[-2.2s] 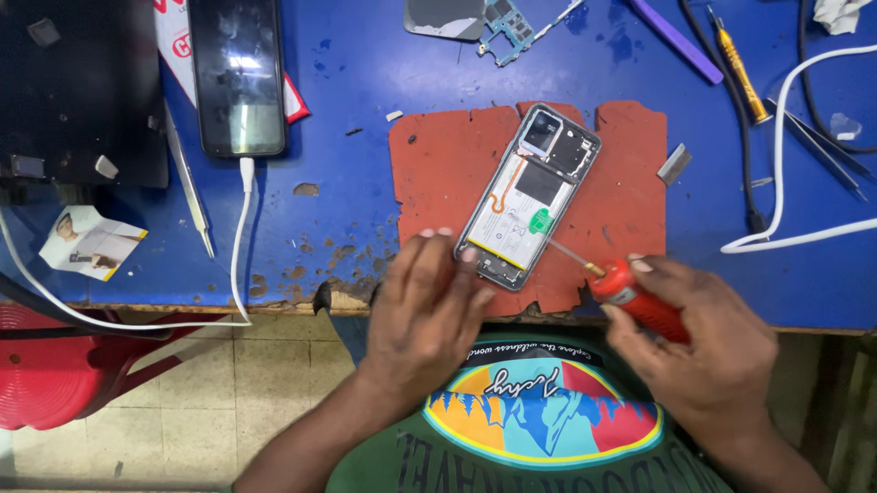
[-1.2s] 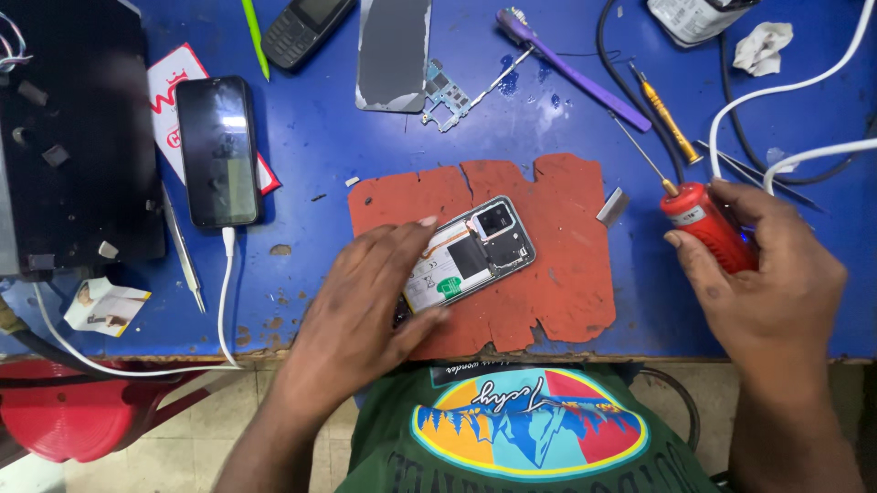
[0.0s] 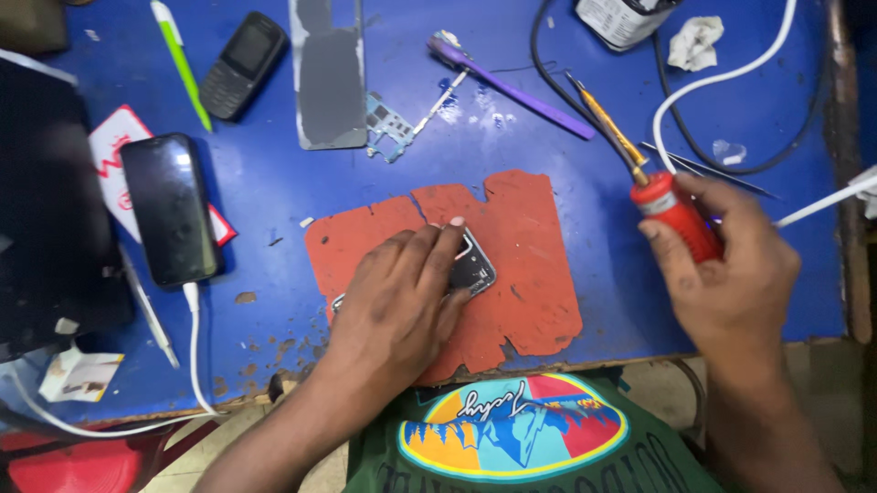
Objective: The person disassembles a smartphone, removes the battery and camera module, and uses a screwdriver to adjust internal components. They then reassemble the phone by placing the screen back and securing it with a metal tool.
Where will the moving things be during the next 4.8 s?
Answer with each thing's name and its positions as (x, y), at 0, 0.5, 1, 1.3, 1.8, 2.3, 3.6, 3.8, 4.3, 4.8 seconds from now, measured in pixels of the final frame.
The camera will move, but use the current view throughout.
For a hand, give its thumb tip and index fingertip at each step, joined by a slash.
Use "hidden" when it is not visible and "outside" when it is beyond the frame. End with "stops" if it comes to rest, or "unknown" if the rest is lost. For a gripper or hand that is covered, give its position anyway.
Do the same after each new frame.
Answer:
opened smartphone with exposed battery: (418, 283) (427, 287) (439, 276) (436, 266) (445, 278) stops
red corded rotary tool: (680, 222) (621, 256) (764, 178) (769, 135) stops
black rectangular camera module cover: hidden hidden (467, 238) (448, 217) (430, 220) stops
small thin metal blade: (666, 223) (666, 223) (666, 223) (666, 223) hidden hidden hidden hidden (460, 212) (460, 214)
left hand: (459, 300)/(451, 224) (513, 296)/(518, 230) (455, 317)/(450, 241) (458, 296)/(431, 216) (421, 295)/(393, 227) (393, 264)/(390, 218) (425, 277)/(426, 179) (427, 273)/(425, 192) (426, 248)/(430, 203) (432, 248)/(425, 206)
right hand: (650, 227)/(688, 182) (621, 239)/(627, 187) (733, 177)/(779, 145) (705, 206)/(714, 199) (676, 274)/(694, 255) (674, 267)/(687, 250) (532, 185)/(522, 152) (508, 166)/(495, 151) (470, 219)/(463, 202) (475, 223)/(470, 205)

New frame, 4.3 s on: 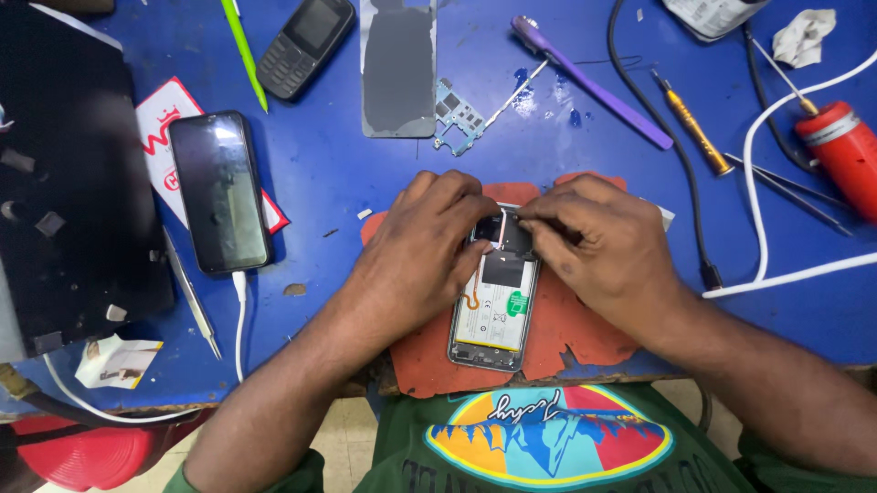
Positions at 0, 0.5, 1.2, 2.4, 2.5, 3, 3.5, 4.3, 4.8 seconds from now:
opened smartphone with exposed battery: (493, 289) (497, 288) (500, 288) (505, 289) (506, 290) (507, 290) stops
left hand: (483, 252)/(494, 206) (489, 252)/(487, 209) (490, 252)/(488, 211) (494, 252)/(492, 214) stops
right hand: (533, 225)/(527, 208) (534, 229)/(531, 210) (531, 237)/(531, 216) (534, 242)/(535, 222) (538, 237)/(538, 219) (536, 244)/(534, 225) (537, 244)/(538, 224) stops

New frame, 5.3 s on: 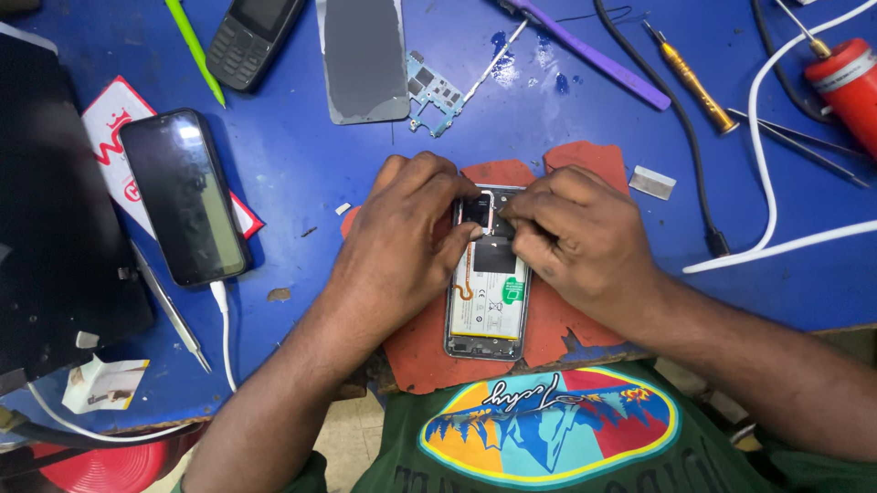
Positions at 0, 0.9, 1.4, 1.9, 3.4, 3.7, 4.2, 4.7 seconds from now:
left hand: (475, 235)/(468, 195) (475, 234)/(468, 195) (472, 234)/(468, 195) (473, 236)/(467, 196) (472, 235)/(468, 196) (473, 234)/(470, 194) (473, 247)/(486, 229) (472, 245)/(476, 227)
right hand: (518, 230)/(512, 211) (519, 217)/(515, 198) (518, 217)/(516, 201) (515, 225)/(513, 207) (515, 239)/(514, 225) (519, 237)/(518, 224) (544, 194)/(543, 187) (541, 195)/(540, 185)

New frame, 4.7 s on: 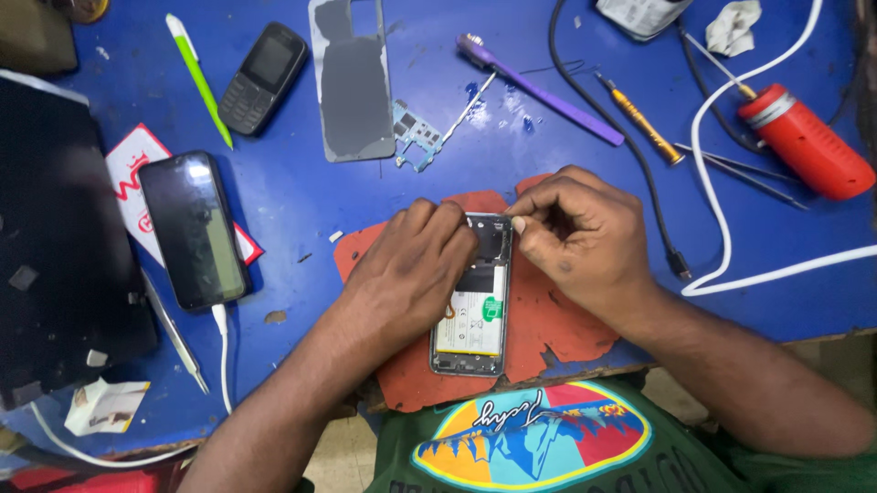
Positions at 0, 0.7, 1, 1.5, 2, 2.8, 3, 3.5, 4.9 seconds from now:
opened smartphone with exposed battery: (471, 294) (468, 295) (470, 295) (473, 292) (469, 297) (496, 280) (509, 273) (511, 270) (457, 273)
gold precision screwdriver: (643, 122) (643, 122) (643, 122) (643, 122) (643, 122) (643, 122) (643, 122) (643, 122) (665, 86)
black rectangular camera module cover: hidden (453, 238) (447, 233) (438, 224) (429, 216) (434, 210) (440, 212) (406, 211) (363, 207)
small thin metal blade: hidden (500, 206) (499, 205) (504, 201) (506, 199) hidden hidden hidden (596, 257)
left hand: (459, 269)/(463, 252) (428, 233)/(432, 195) (457, 259)/(470, 209) (464, 265)/(476, 207) (415, 223)/(427, 192) (408, 207)/(420, 177) (423, 211)/(435, 178) (415, 227)/(418, 179) (468, 326)/(429, 247)
right hand: (521, 223)/(519, 214) (512, 216)/(507, 202) (512, 215)/(509, 200) (514, 211)/(510, 194) (517, 215)/(508, 190) (489, 345)/(463, 326) (496, 325)/(475, 317) (506, 329)/(483, 321) (670, 93)/(700, 83)

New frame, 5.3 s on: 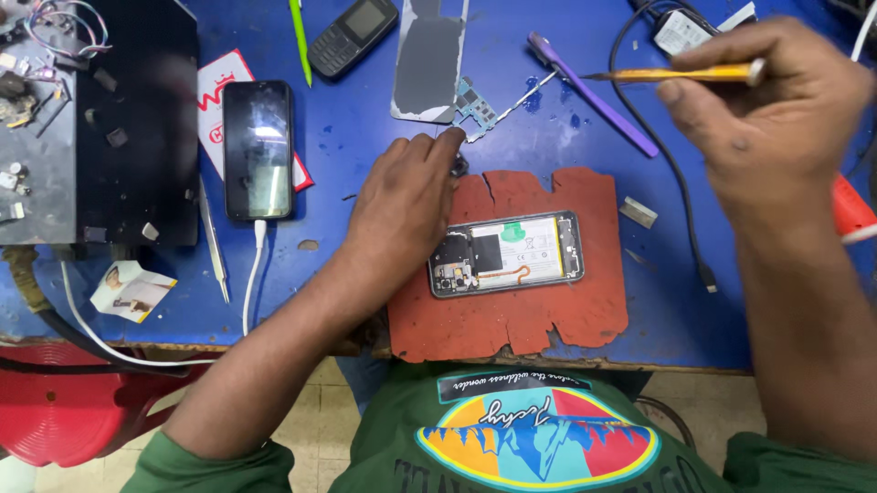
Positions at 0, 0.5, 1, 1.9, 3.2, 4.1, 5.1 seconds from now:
opened smartphone with exposed battery: (506, 255) (506, 255) (508, 258) (492, 243) (500, 237) (522, 218) (501, 237)
gold precision screwdriver: (678, 74) (612, 104) (642, 106) (579, 199) (571, 187) hidden (560, 187)
black rectangular camera module cover: (456, 164) (425, 92) (424, 106) stops
left hand: (450, 182)/(460, 135) (405, 66)/(416, 21) (473, 314)/(474, 214) (449, 295)/(452, 187) (528, 202)/(531, 183) (541, 263)/(548, 183) (521, 214)/(534, 197)
right hand: (672, 83)/(693, 70) (615, 111)/(625, 90) (635, 112)/(682, 72) (569, 205)/(575, 165) (587, 192)/(561, 173) (599, 194)/(553, 157) (574, 195)/(544, 156)

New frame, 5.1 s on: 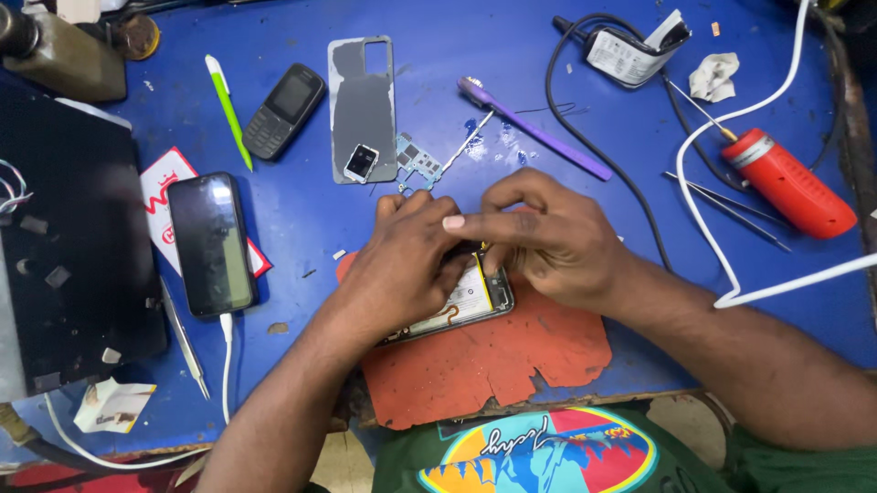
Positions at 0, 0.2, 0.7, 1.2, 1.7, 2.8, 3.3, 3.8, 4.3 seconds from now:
gold precision screwdriver: (482, 246) (485, 244) (506, 241) (496, 249) (501, 272) hidden hidden hidden hidden
left hand: (463, 264)/(471, 246) (466, 261)/(467, 243) (457, 239)/(456, 228) (420, 209)/(437, 202) (421, 213)/(436, 206) (418, 225)/(446, 212) (444, 245)/(455, 234) (465, 263)/(469, 250) (459, 263)/(472, 256)
right hand: (506, 242)/(457, 220) (517, 238)/(465, 219) (514, 231)/(483, 205) (509, 238)/(478, 219) (508, 259)/(483, 242) (542, 287)/(486, 288) (521, 284)/(465, 293) (536, 275)/(473, 278) (508, 278)/(471, 270)

